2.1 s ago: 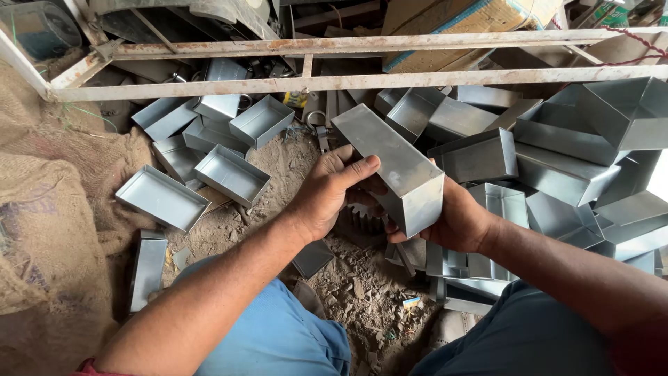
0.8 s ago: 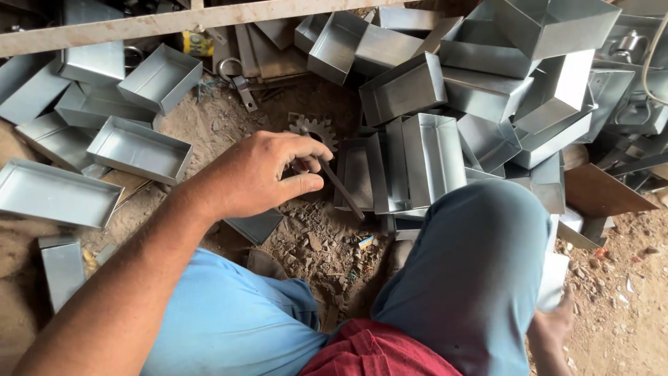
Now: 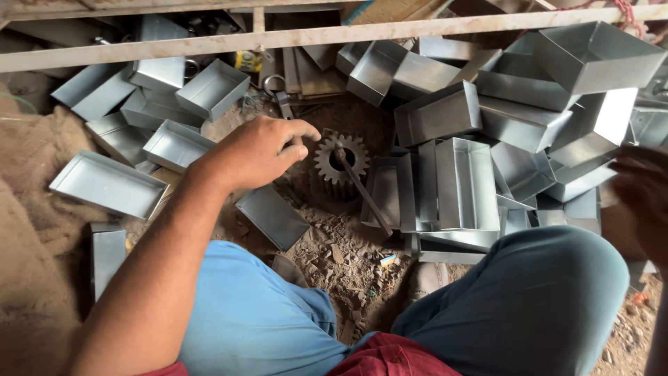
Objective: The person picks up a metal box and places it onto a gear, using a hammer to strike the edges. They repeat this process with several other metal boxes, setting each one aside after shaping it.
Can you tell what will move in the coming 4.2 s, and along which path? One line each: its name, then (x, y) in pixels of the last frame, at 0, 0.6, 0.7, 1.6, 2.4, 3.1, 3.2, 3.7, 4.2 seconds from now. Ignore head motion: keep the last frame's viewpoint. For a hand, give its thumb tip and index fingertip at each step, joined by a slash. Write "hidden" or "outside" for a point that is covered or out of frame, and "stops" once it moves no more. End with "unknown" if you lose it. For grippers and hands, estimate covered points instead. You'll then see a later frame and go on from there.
sheet metal box: (107, 259) (107, 259) (107, 259) (105, 234) (63, 247) (226, 197) (220, 193) (216, 215) (216, 215)
left hand: (306, 151)/(316, 136) (157, 240)/(139, 218) (173, 289)/(152, 263) (111, 245)/(73, 244) (63, 238)/(46, 242) (238, 196)/(239, 199) (236, 197)/(236, 196) (326, 278)/(302, 278) (345, 298)/(321, 296)

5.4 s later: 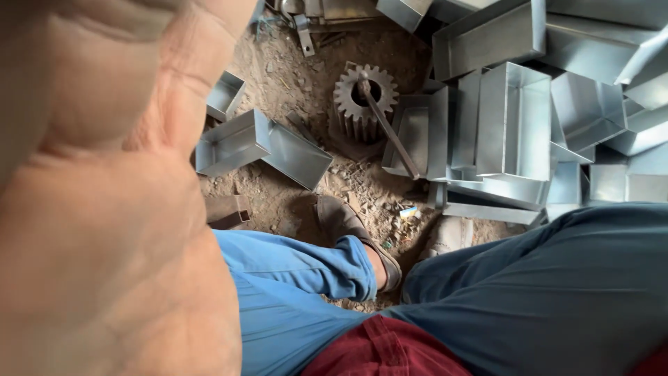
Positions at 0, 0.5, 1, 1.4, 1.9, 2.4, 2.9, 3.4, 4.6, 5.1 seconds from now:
sheet metal box: (232, 143) (232, 143) (232, 143) (232, 143) (232, 143) (232, 143) (230, 159) (283, 167) (288, 175) hidden
sheet metal box: (116, 136) (116, 136) (116, 136) (116, 136) (116, 136) (116, 136) (116, 136) (116, 136) (164, 130) (264, 171)
right hand: (436, 232)/(444, 135) (419, 200)/(427, 126) (423, 202)/(429, 129) (420, 214)/(417, 141) (447, 234)/(440, 137) (399, 230)/(378, 164) (427, 217)/(407, 152) (429, 227)/(404, 173) (392, 215)/(389, 174) (393, 220)/(387, 180)

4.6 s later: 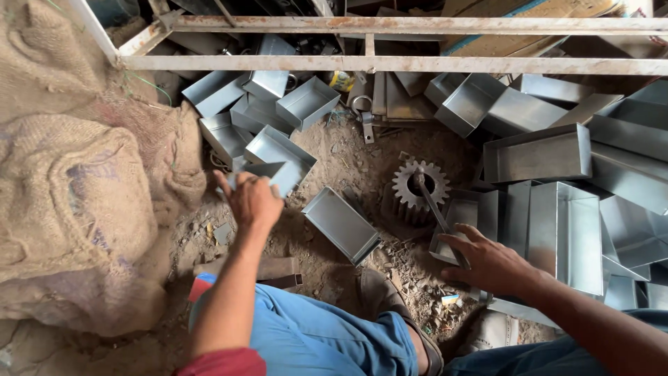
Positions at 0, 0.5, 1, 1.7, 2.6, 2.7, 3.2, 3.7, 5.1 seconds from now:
sheet metal box: (254, 175) (327, 219) (345, 214) (344, 230) stops
sheet metal box: (283, 157) (283, 157) (283, 157) (283, 164) (280, 209) (281, 214) (291, 225) (291, 225) hidden
sheet metal box: (223, 137) (223, 137) (223, 137) (223, 137) (223, 137) (223, 137) (225, 135) (228, 149) (294, 218)
left hand: (274, 189)/(268, 194) (357, 243)/(350, 255) (357, 252)/(349, 259) (284, 205)/(288, 181) (256, 208)/(253, 206) (260, 219)/(258, 218) (262, 176)/(253, 153) (239, 170)/(235, 173) (299, 146)/(295, 127)
right hand: (440, 277)/(438, 236) (441, 282)/(435, 241) (439, 287)/(431, 246) (441, 293)/(430, 253) (443, 292)/(429, 248) (443, 292)/(429, 248) (442, 293)/(428, 252) (440, 292)/(426, 252) (432, 292)/(423, 249)

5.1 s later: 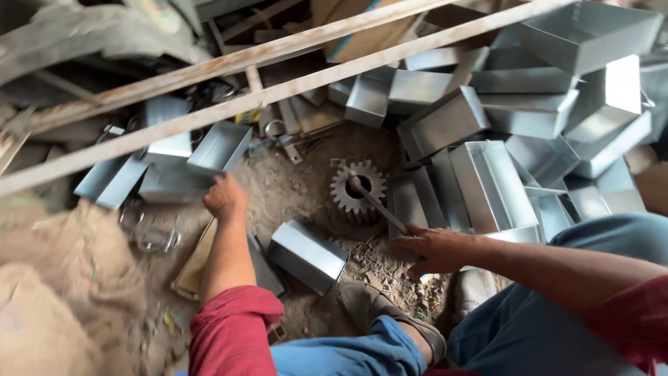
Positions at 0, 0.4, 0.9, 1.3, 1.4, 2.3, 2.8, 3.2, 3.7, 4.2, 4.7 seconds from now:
sheet metal box: (220, 148) (225, 148) (222, 181) (247, 258) (254, 259) (259, 267) stops
sheet metal box: (173, 182) (173, 182) (173, 182) (173, 182) (173, 182) (181, 181) (187, 187) (173, 177) (243, 257) (253, 252) (253, 252)
left hand: (238, 190)/(226, 174) (235, 179)/(227, 162) (208, 195)/(203, 187) (270, 287)/(270, 289) (282, 283)/(280, 290) (225, 192)/(217, 184) (213, 192)/(213, 194) (165, 181)/(157, 182) (263, 297)/(256, 297) (277, 258)/(267, 262) (226, 239)/(223, 232)
right hand: (410, 279)/(388, 244) (408, 283)/(386, 247) (411, 282)/(387, 246) (407, 280)/(396, 245) (406, 276)/(397, 244) (409, 256)/(409, 209) (404, 250)/(410, 208) (408, 251)/(409, 206) (404, 250)/(401, 204) (401, 251)/(398, 205) (410, 247)/(405, 203)

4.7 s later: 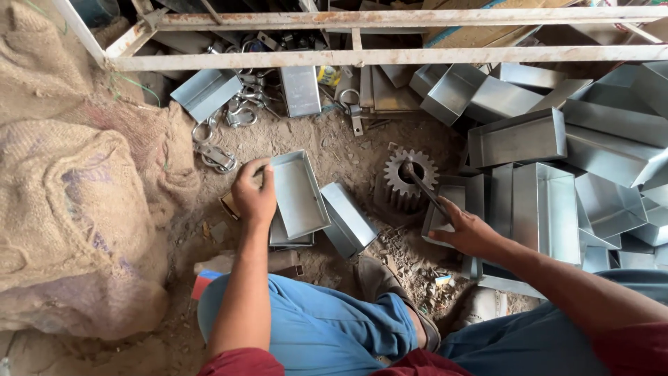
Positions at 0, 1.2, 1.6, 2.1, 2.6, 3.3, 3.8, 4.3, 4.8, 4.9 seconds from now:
metal hammer: (431, 196) (415, 184) (414, 182) (413, 182) (416, 178) (423, 177) (426, 178) (427, 184) stops
sheet metal box: (300, 88) (288, 78) (290, 79) (286, 81) (289, 96) (238, 165) (243, 223) stops
left hand: (270, 167)/(268, 160) (296, 72)/(288, 48) (299, 63)/(287, 37) (289, 75)/(274, 46) (286, 106)/(282, 61) (239, 179)/(227, 139) (237, 132)/(228, 124) (232, 117)/(215, 93) (222, 135)/(215, 117) (225, 134)/(214, 114)
right hand: (430, 234)/(440, 194) (442, 209)/(425, 188) (441, 208)/(423, 188) (442, 208)/(424, 185) (445, 204)/(426, 182) (451, 201)/(432, 181) (453, 202)/(436, 183) (455, 212)/(437, 189) stops

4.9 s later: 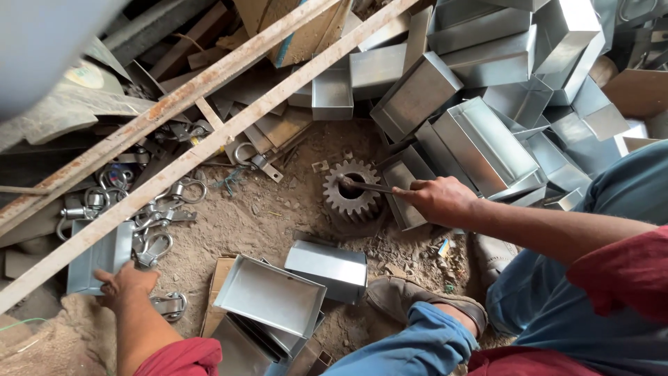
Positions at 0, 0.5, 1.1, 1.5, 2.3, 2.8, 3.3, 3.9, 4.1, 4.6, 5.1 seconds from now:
metal hammer: (378, 188) (381, 187) (386, 182) (390, 180) (438, 107) (421, 175) (434, 172) (425, 174) (444, 141) (440, 148) (437, 144)
sheet metal box: (99, 258) (151, 249) (153, 251) outside (388, 188) (376, 191) (375, 195) (375, 200) (374, 200) (392, 208) (378, 193)
left hand: (160, 273)/(133, 262) (186, 266)/(163, 264) (134, 259)/(137, 246) (290, 262)/(294, 235) (351, 158)/(349, 160) (359, 155)/(353, 160) (358, 157)/(351, 159) (358, 160)/(349, 161) (357, 161)/(348, 161) (382, 184)/(363, 175) (379, 174)/(375, 189)
right hand: (420, 200)/(393, 189) (408, 203)/(393, 188) (412, 204)/(397, 174) (415, 190)/(417, 196) (473, 152)/(467, 157) (455, 201)/(465, 209) (447, 180)/(457, 190) (439, 182)/(452, 202) (454, 160)/(458, 182) (441, 156)/(452, 172) (444, 157)/(455, 177)

